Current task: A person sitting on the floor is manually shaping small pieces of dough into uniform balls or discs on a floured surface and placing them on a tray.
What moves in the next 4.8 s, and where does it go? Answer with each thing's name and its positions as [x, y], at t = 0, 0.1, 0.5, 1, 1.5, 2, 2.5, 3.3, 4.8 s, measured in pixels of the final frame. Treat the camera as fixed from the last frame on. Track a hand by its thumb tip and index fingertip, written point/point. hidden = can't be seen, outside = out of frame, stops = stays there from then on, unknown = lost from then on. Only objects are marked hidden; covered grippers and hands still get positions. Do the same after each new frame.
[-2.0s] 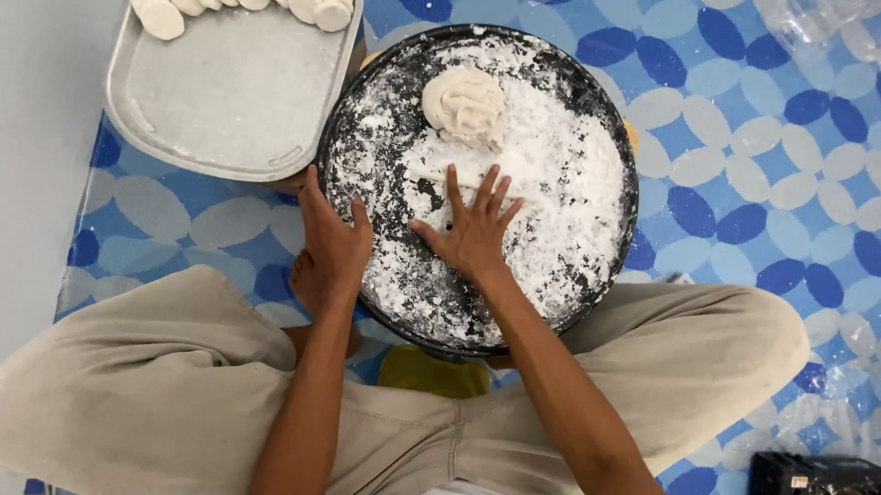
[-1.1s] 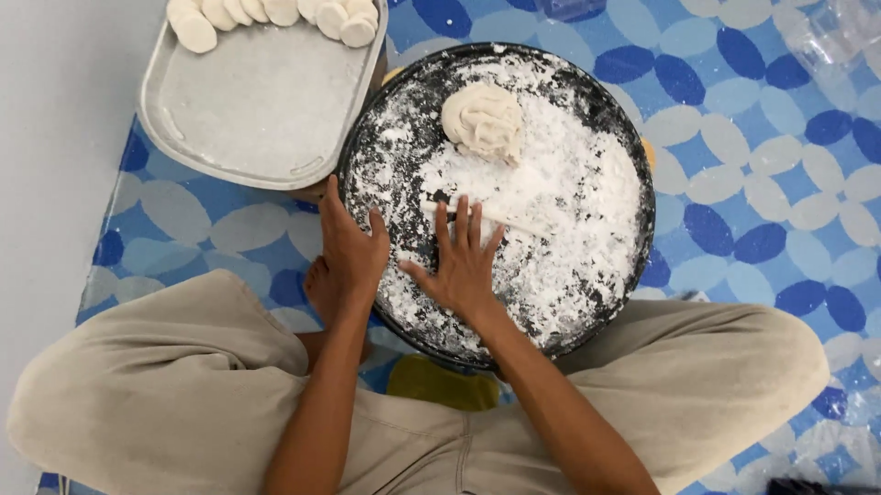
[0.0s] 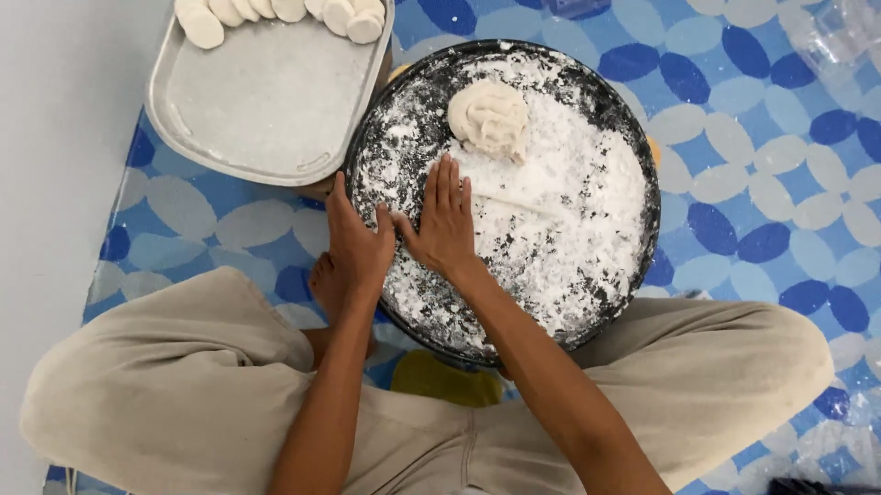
thin white dough rope: [496, 202] [494, 208] [491, 204] [492, 205] [489, 219] [479, 226] [479, 216] [482, 226] [495, 251]
right hand: [395, 212]/[433, 164] [395, 238]/[428, 184] [387, 233]/[426, 174] [390, 245]/[419, 186] [386, 265]/[424, 205] [390, 287]/[426, 224] [439, 242]/[491, 197] [449, 266]/[489, 212] [480, 283]/[543, 244]

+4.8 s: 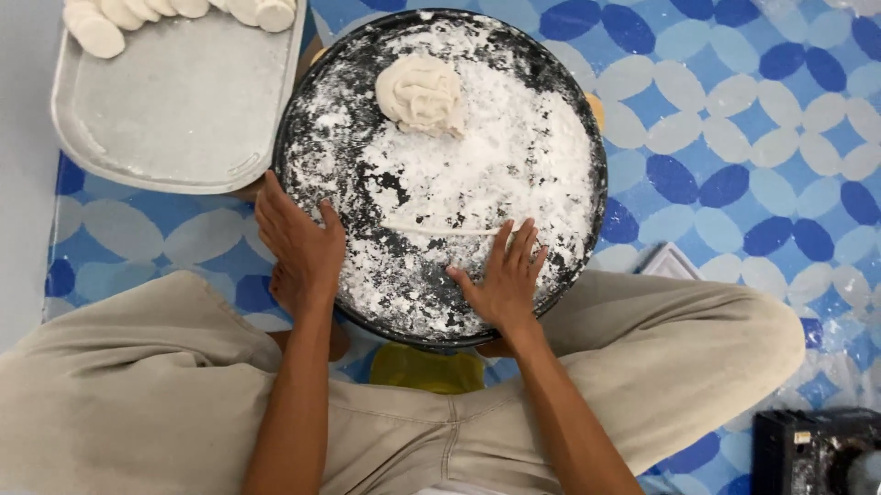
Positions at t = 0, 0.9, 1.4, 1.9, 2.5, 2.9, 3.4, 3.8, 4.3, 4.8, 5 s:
thin white dough rope: [458, 232] [470, 226] [470, 198] [455, 225] [472, 227] [486, 224] [472, 212] [466, 202] [458, 213] [457, 212] [444, 200]
left hand: [320, 202]/[268, 171] [402, 231]/[399, 214] [382, 208]/[384, 203] [454, 223]/[452, 216] [466, 256]/[450, 206] [460, 248]/[462, 234] [420, 221]/[417, 205] [412, 221]/[405, 193] [393, 206]/[398, 202] [393, 206]/[391, 200] [376, 205]/[380, 187]
right hand: [445, 268]/[508, 220] [542, 230]/[540, 209] [557, 210]/[561, 202] [457, 228]/[454, 199] [489, 223]/[495, 207] [538, 197]/[534, 195] [532, 200]/[537, 195] [519, 208]/[530, 199] [510, 216]/[524, 208] [516, 213]/[526, 203] [503, 217]/[512, 209]

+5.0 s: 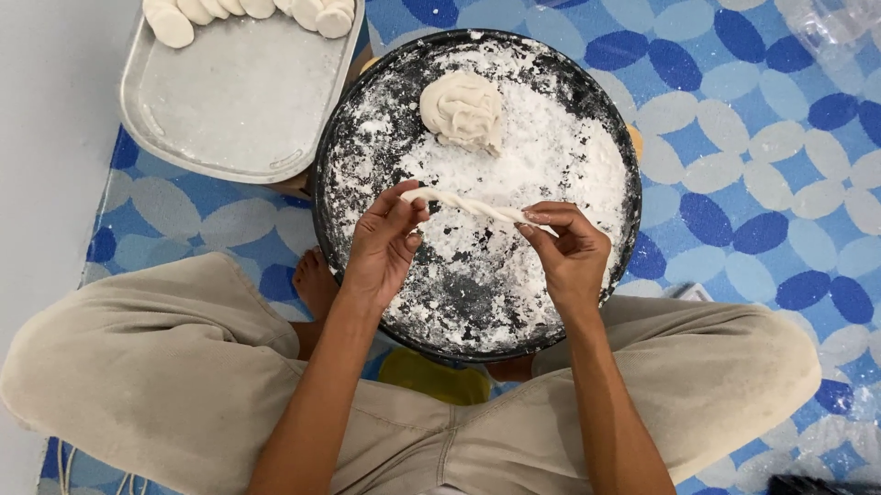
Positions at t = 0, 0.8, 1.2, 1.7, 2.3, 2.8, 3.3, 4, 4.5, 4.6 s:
thin white dough rope: [469, 205] [478, 218] [481, 213] [464, 226] [463, 228] [467, 225] [467, 224] [485, 238] [505, 246] [506, 243]
left hand: [405, 204]/[411, 188] [412, 200]/[413, 214] [410, 204]/[420, 196] [408, 211]/[406, 204] [409, 206]/[412, 208] [414, 218]/[418, 224] [414, 213]/[411, 210] [453, 211]/[427, 226] [497, 285]/[506, 240] [496, 276]/[507, 234]
right hand: [524, 226]/[533, 219] [542, 230]/[544, 219] [543, 224]/[545, 207] [516, 230]/[512, 222] [520, 229]/[519, 221] [522, 226]/[521, 217] [512, 237]/[507, 228] [527, 247]/[524, 243] [509, 283]/[515, 236] [508, 286]/[516, 238]

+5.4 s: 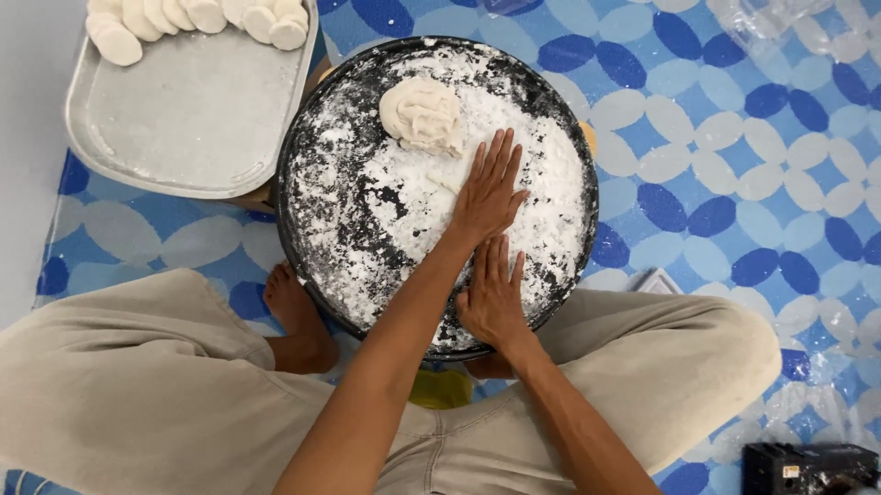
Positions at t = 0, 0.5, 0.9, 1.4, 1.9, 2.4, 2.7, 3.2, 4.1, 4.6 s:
thin white dough rope: [464, 201] [483, 209] [473, 220] [476, 214] [479, 209] [473, 206] [465, 213] [431, 234] [449, 224] [438, 221]
left hand: [528, 189]/[519, 145] [476, 177]/[495, 150] [471, 230]/[469, 186] [551, 197]/[553, 150] [473, 173]/[500, 163] [453, 175]/[460, 171] [440, 189]/[442, 182] [379, 223]/[371, 204] [427, 181]/[390, 147] [389, 177]/[350, 117]
right hand: [464, 293]/[482, 243] [458, 294]/[479, 242] [453, 285]/[482, 241] [452, 281]/[480, 240] [451, 281]/[482, 239] [447, 279]/[479, 239] [446, 279]/[478, 238] [444, 279]/[477, 237] [450, 279]/[476, 237] [440, 279]/[472, 238]

